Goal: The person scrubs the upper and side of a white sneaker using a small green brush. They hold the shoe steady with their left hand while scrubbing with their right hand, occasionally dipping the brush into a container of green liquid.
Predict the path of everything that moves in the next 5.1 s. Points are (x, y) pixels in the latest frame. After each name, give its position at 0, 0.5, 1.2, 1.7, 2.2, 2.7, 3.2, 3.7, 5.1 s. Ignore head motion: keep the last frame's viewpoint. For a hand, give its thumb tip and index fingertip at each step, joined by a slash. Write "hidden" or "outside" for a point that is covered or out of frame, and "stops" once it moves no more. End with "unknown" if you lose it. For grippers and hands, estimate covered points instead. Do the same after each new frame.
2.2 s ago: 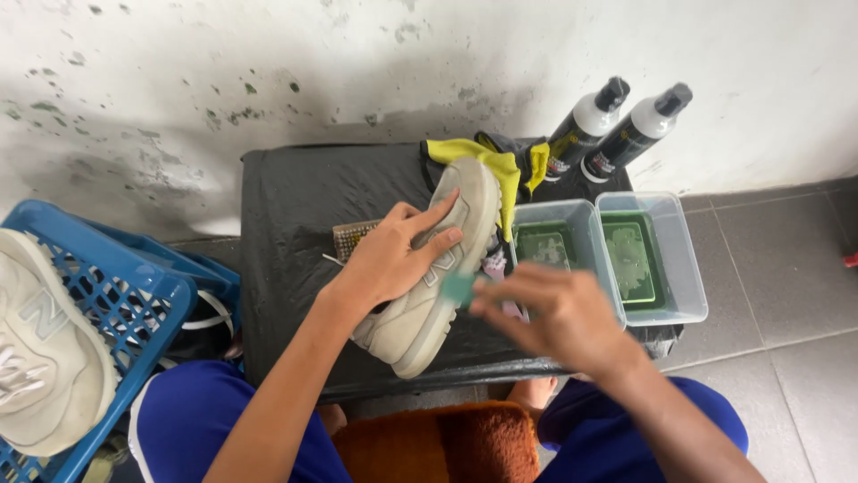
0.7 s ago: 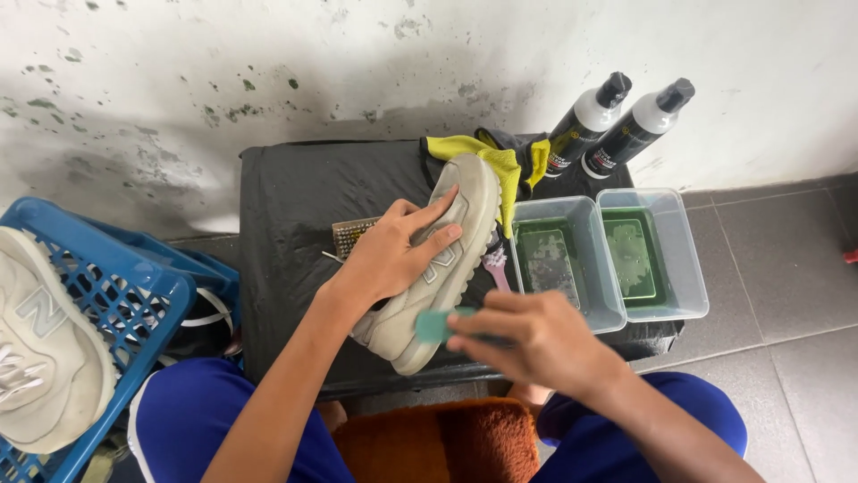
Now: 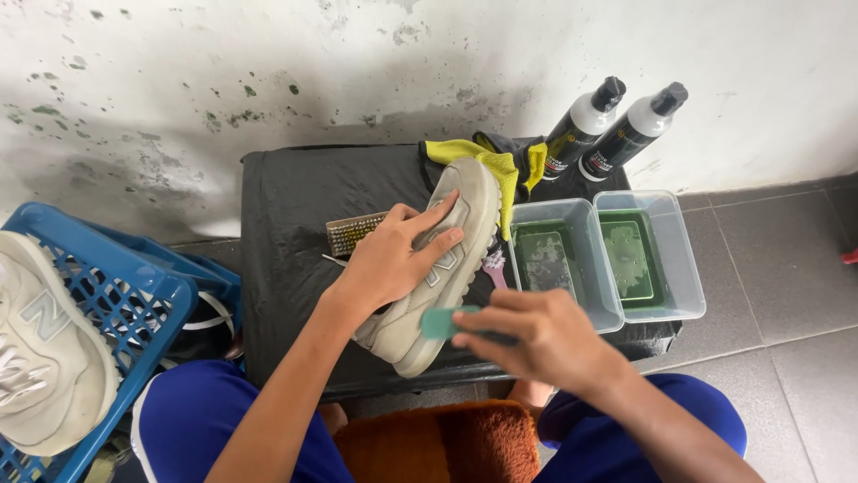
small green brush: (461, 323) (466, 312) (460, 318) (444, 344) (464, 314) (449, 345) (467, 309) (447, 344) (444, 347)
left hand: (458, 237)/(457, 196) (454, 235)/(448, 192) (451, 219)/(440, 181) stops
right hand: (465, 334)/(462, 318) (461, 338)/(458, 317) (456, 344)/(453, 323) (446, 358)/(450, 340) (457, 347)/(456, 325) (450, 354)/(450, 334) (461, 334)/(462, 313) (449, 351)/(450, 331) (440, 376)/(442, 353)

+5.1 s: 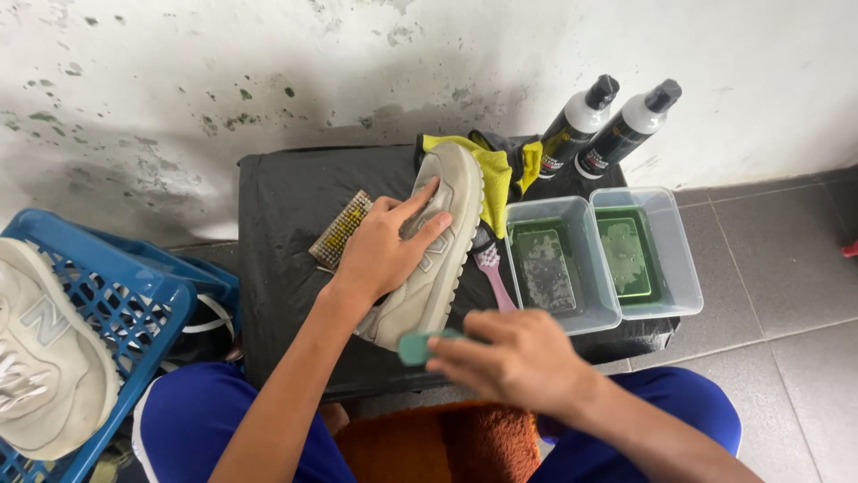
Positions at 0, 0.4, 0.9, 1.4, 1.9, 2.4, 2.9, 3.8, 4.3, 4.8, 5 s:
white sneaker: (425, 252) (426, 252) (426, 253) (426, 254) (426, 255) (424, 257) (426, 273) stops
small green brush: (440, 346) (451, 328) (435, 362) (458, 323) (443, 350) (461, 316) (467, 312) (518, 208) (520, 192) (515, 200) (522, 196)
left hand: (447, 220)/(434, 181) (447, 220)/(434, 181) (448, 220)/(434, 183) (450, 221)/(435, 181) (449, 220)/(431, 181) (450, 223)/(431, 182) (456, 247)/(445, 199) stops
right hand: (437, 375)/(438, 352) (443, 363)/(444, 340) (436, 374)/(441, 357) (453, 354)/(453, 332) (445, 369)/(449, 351) (458, 332)/(459, 312) (469, 328)/(467, 306) (510, 222)/(514, 201) (505, 205)/(516, 188) (504, 203)/(516, 191) (510, 207)/(522, 193)

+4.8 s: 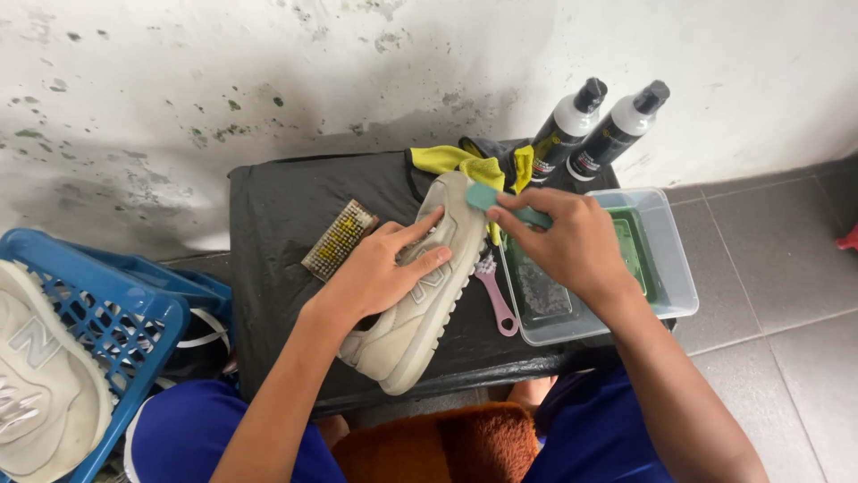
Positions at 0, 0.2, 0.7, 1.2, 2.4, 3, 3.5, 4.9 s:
small green brush: (507, 207) (514, 203) (509, 222) (506, 234) (505, 243) (500, 256) (477, 288) (448, 353)
right hand: (495, 210)/(507, 197) (501, 214)/(513, 199) (494, 238)/(503, 219) (492, 243)/(500, 222) (495, 260)/(501, 246) (493, 269)/(501, 249) (469, 308)/(470, 297) (449, 353)/(451, 340)

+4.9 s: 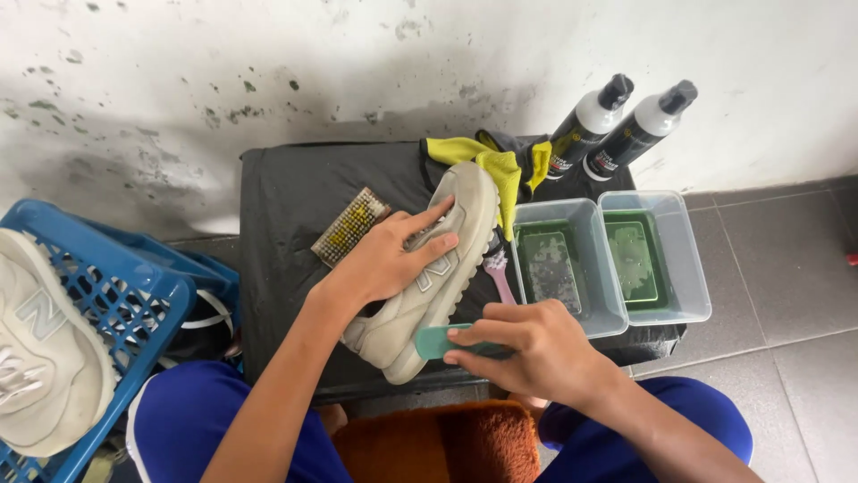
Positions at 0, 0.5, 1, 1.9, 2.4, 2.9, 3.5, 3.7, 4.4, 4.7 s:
white sneaker: (425, 274) (422, 269) (423, 269) (422, 269) (423, 268) (437, 243) stops
small green brush: (457, 342) (481, 301) (477, 306) (475, 303) (498, 268) (468, 322) (458, 342) (477, 318) (460, 327) (473, 313)
left hand: (454, 241)/(449, 200) (453, 237)/(449, 195) (453, 239)/(449, 196) (453, 238)/(446, 197) (454, 232)/(446, 196) (457, 205)/(442, 169) (470, 237)/(440, 172) stops
right hand: (459, 342)/(461, 329) (475, 319)/(481, 301) (468, 332)/(468, 319) (475, 320)/(478, 299) (491, 281)/(499, 261) (468, 323)/(469, 308) (459, 357)/(464, 338) (467, 349)/(470, 330) (460, 340)/(464, 321) (470, 328)/(477, 310)

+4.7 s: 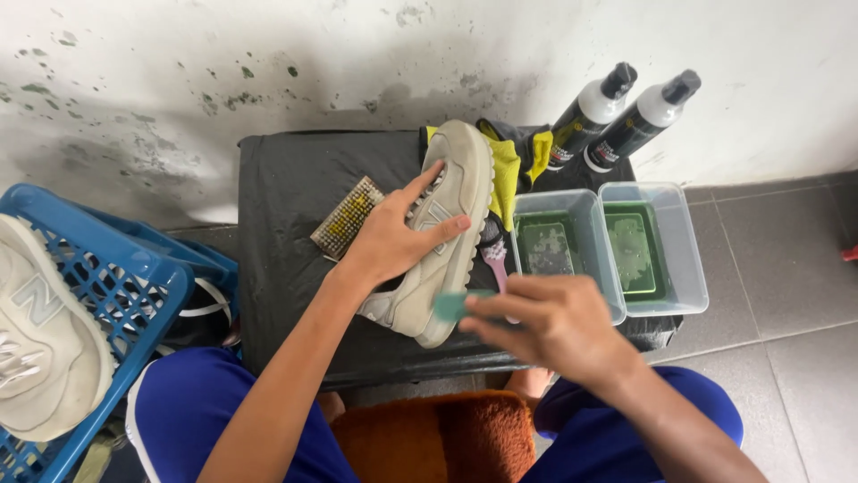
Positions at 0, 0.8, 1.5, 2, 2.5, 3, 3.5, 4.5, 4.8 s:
small green brush: (473, 306) (462, 330) (471, 307) (465, 303) (479, 268) (472, 292) (484, 246) (472, 279) (473, 281)
right hand: (470, 321)/(477, 302) (458, 355)/(459, 337) (461, 336)/(462, 319) (465, 310)/(467, 294) (472, 293)/(472, 276) (469, 291)/(471, 278) (476, 271)/(480, 252) (463, 307)/(464, 291) (467, 308)/(464, 288)

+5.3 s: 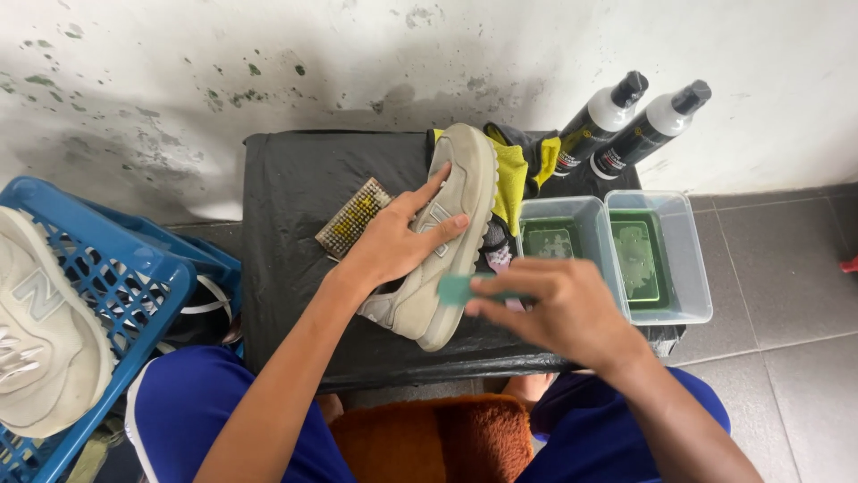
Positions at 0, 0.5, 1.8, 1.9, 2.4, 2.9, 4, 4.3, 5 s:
white sneaker: (434, 239) (435, 240) (435, 240) (434, 239) (428, 254) (427, 261) (424, 269) stops
small green brush: (479, 290) (467, 315) (489, 267) (493, 258) (574, 220) (570, 234) (514, 249) (508, 259) (504, 262)
left hand: (468, 223)/(446, 167) (467, 225)/(446, 167) (467, 224)/(448, 170) (468, 225)/(447, 167) (459, 244)/(451, 184) (463, 254)/(455, 189) (458, 254)/(455, 199) (455, 252)/(454, 198) (452, 243)/(451, 198)
right hand: (474, 303)/(475, 283) (463, 343)/(466, 324) (481, 293)/(480, 274) (487, 276)/(490, 253) (556, 226)/(569, 210) (553, 244)/(570, 240) (509, 260)/(516, 241) (507, 273)/(509, 254) (497, 278)/(497, 257)

